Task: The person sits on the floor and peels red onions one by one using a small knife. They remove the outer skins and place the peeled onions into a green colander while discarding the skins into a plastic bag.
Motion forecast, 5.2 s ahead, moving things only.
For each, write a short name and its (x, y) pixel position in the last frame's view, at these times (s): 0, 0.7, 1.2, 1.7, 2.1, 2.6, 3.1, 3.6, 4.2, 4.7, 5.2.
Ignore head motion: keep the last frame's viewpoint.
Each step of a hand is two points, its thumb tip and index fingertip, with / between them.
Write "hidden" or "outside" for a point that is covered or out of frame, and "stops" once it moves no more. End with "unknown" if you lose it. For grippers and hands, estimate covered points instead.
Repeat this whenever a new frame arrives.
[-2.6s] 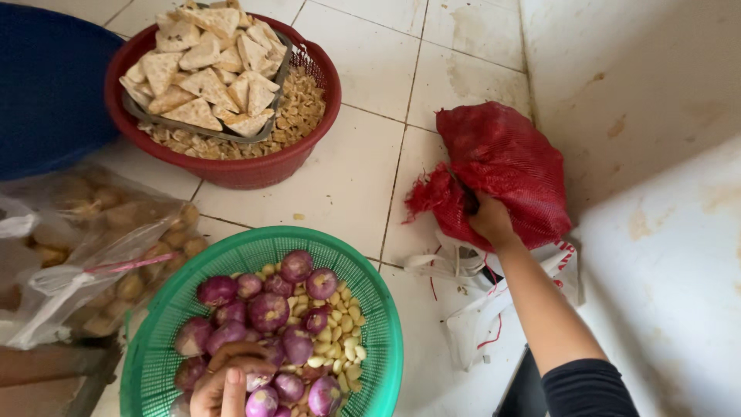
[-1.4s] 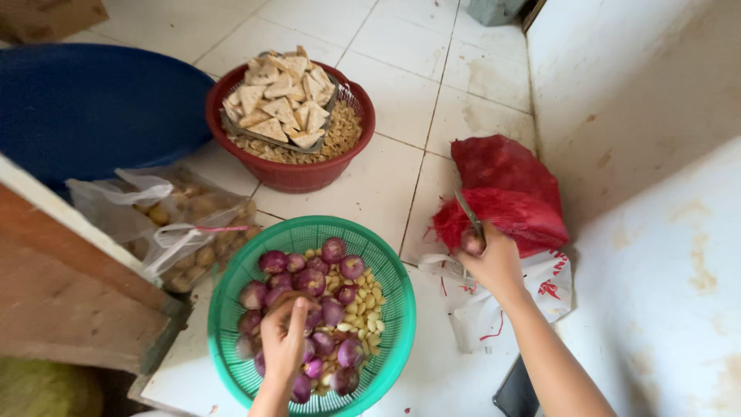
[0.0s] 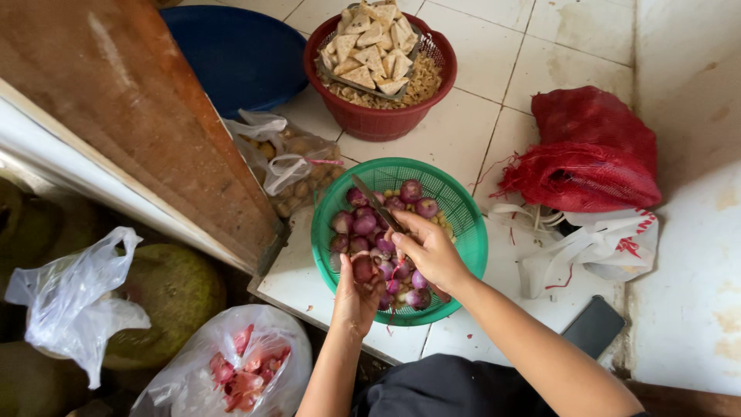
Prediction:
small knife: (382, 211) (178, 281) (176, 349) (207, 331) (229, 320) (236, 314) (224, 310) (170, 403) (181, 382) (183, 368) (206, 347)
red onion: (364, 270) (159, 395) (165, 384) (165, 392) (162, 391) (198, 379) (202, 392) (173, 378) (167, 363) (181, 356) (197, 356)
left hand: (341, 255)/(366, 253) (117, 404)/(157, 375) (131, 395)/(165, 371) (167, 393)/(158, 368) (137, 397)/(166, 370) (180, 375)/(201, 365) (218, 384)/(193, 378) (136, 390)/(167, 352) (133, 378)/(167, 344) (153, 367)/(181, 344) (180, 359)/(202, 342)
right hand: (395, 238)/(386, 216) (190, 314)/(194, 299) (187, 366)/(189, 350) (204, 339)/(198, 333) (224, 329)/(215, 325) (230, 320)/(221, 316) (232, 325)/(222, 305) (197, 402)/(176, 372) (202, 390)/(179, 363) (206, 377)/(192, 354) (207, 353)/(205, 350)

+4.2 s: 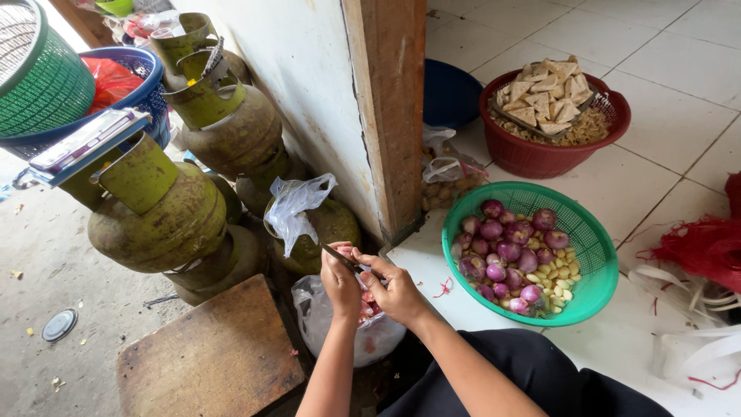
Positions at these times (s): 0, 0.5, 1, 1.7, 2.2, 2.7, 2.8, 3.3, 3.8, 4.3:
small knife: (352, 265) (355, 259) (369, 255) (387, 248) (363, 282) (359, 287) (358, 286) (360, 274) (343, 288) (344, 288)
red onion: (344, 256) (352, 256) (358, 262) (342, 274) (335, 293) (340, 308) (340, 306) stops
left hand: (328, 252)/(346, 247) (338, 253)/(352, 251) (351, 257)/(362, 257) (320, 265)/(343, 265) (325, 283)/(337, 288) (328, 297)/(337, 297) (327, 298)/(337, 297) (332, 297)/(336, 297) (335, 292)/(338, 291) (336, 293)/(337, 301)
right hand: (361, 276)/(355, 255) (365, 271)/(362, 254) (369, 259)/(367, 258) (384, 250)/(376, 250) (364, 286)/(360, 280) (368, 299)/(369, 301) (370, 301)/(371, 303) (361, 289)/(368, 281) (359, 295)/(350, 276) (359, 295)/(350, 283)

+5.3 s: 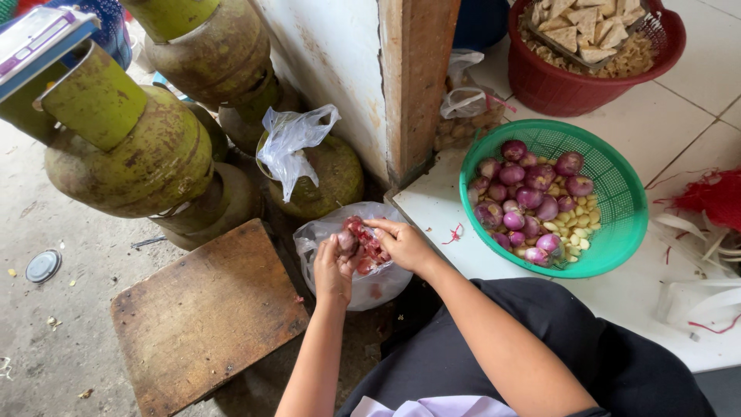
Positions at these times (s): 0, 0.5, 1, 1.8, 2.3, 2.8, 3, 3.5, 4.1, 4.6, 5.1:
small knife: (370, 229) (357, 237) (348, 247) (345, 247) (354, 241) (369, 245) (365, 253) (453, 212) outside outside (687, 348)
red onion: (345, 242) (334, 254) (347, 255) (358, 259) (363, 261) (353, 266) (351, 263) (407, 250) (535, 210) (550, 210) (550, 211)
black smartphone: (720, 388) (720, 388) (720, 388) (720, 388) (720, 388) (720, 388) (720, 388) (720, 388) (720, 388) (720, 388) (691, 378)
left hand: (331, 237)/(340, 237) (314, 245)/(338, 240) (324, 239)/(346, 250) (340, 252)/(357, 254) (346, 253)/(361, 268) (339, 255)/(353, 254) (338, 255)/(349, 250) (398, 241)/(405, 238) (546, 203)/(548, 210) (558, 206)/(561, 210) (554, 203)/(559, 207)
right hand: (376, 232)/(364, 223) (361, 249)/(355, 229) (361, 255)/(352, 241) (360, 256)/(362, 252) (363, 250)/(366, 246) (376, 252)/(372, 248) (375, 261)/(375, 254) (466, 227)/(470, 223) outside (727, 335)/outside (656, 369)/(705, 346)

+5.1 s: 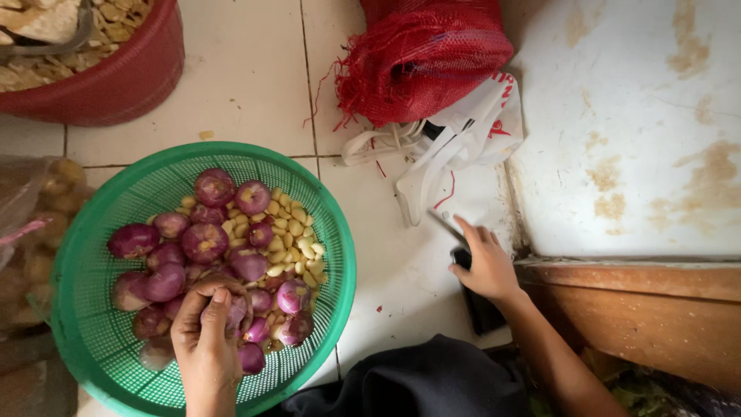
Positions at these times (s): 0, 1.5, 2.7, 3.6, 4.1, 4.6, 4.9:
small knife: (454, 232) (412, 229) (231, 300) outside outside outside outside
red onion: (229, 310) (215, 321) (147, 360) outside outside outside outside
white tote bag with red print: (463, 139) (457, 161) (356, 213) (379, 242) stops
black smartphone: (478, 295) (481, 340) (481, 340) hidden hidden hidden hidden
left hand: (222, 295)/(232, 291) (208, 302)/(219, 298) (112, 376)/(143, 333) outside outside outside outside
right hand: (454, 270)/(460, 220) (419, 230)/(420, 218) (262, 315)/(273, 301) outside outside outside outside

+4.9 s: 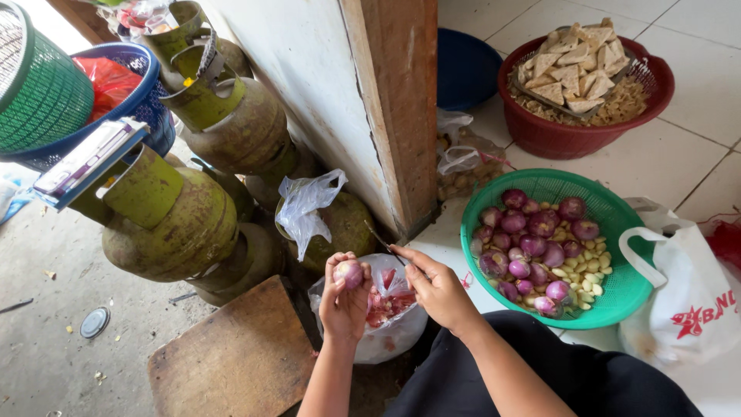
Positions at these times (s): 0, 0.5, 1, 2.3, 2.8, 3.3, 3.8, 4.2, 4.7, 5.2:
small knife: (391, 249) (384, 268) (376, 283) (370, 284) (367, 300) (386, 285) (386, 299) (386, 288) (379, 294) (383, 287)
red onion: (347, 273) (359, 287) (373, 278) (373, 288) (369, 308) (365, 305) (342, 304) (352, 301) (350, 295) (352, 289)
left hand: (340, 281)/(343, 259) (343, 285)/(354, 270) (361, 278)/(370, 262) (356, 280)/(373, 271) (353, 297)/(369, 294) (347, 293)/(361, 292) (326, 297)/(344, 297) (339, 298)/(347, 290) (342, 298)/(340, 284) (349, 292)/(344, 275)
right hand: (407, 269)/(394, 251) (385, 285)/(388, 283) (392, 298)/(384, 276) (391, 300)/(380, 276) (385, 314)/(373, 296) (399, 297)/(389, 280) (388, 313)/(385, 297) (388, 312)/(396, 311) (392, 306)/(379, 292) (394, 298)/(378, 281)

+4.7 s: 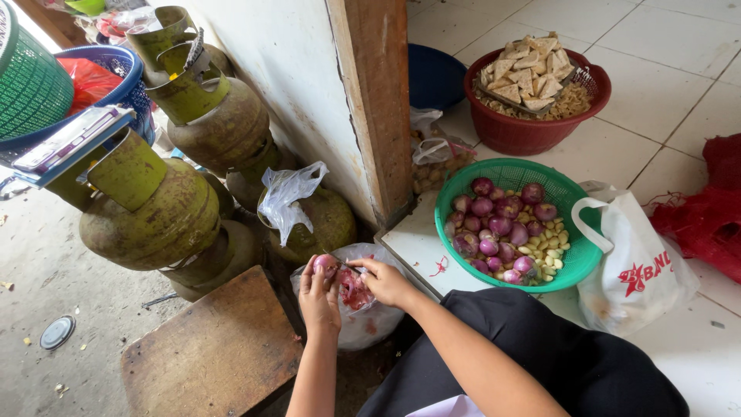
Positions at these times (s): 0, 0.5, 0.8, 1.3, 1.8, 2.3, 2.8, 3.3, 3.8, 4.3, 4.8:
small knife: (352, 266) (355, 255) (351, 256) (345, 255) (361, 243) (385, 229) (369, 241) (381, 231) (366, 252) (352, 252) (361, 249)
red onion: (325, 265) (326, 253) (327, 255) (333, 254) (349, 247) (355, 244) (355, 246) (348, 247) (326, 255) (336, 253) (344, 251)
left hand: (317, 267)/(315, 257) (324, 254)/(319, 242) (326, 259)/(320, 246) (331, 256)/(327, 243) (348, 244)/(349, 237) (346, 245)/(350, 233) (356, 247)/(354, 240) (336, 252)/(341, 237) (321, 261)/(315, 246) (341, 258)/(329, 244) (346, 257)/(336, 244)
right hand: (364, 276)/(352, 265) (364, 265)/(350, 251) (360, 263)/(347, 246) (357, 266)/(347, 246) (372, 256)/(360, 236) (393, 243)/(382, 225) (378, 257)/(366, 237) (391, 245)/(378, 229) (361, 266)/(358, 259) (359, 258)/(352, 241) (367, 256)/(356, 241)

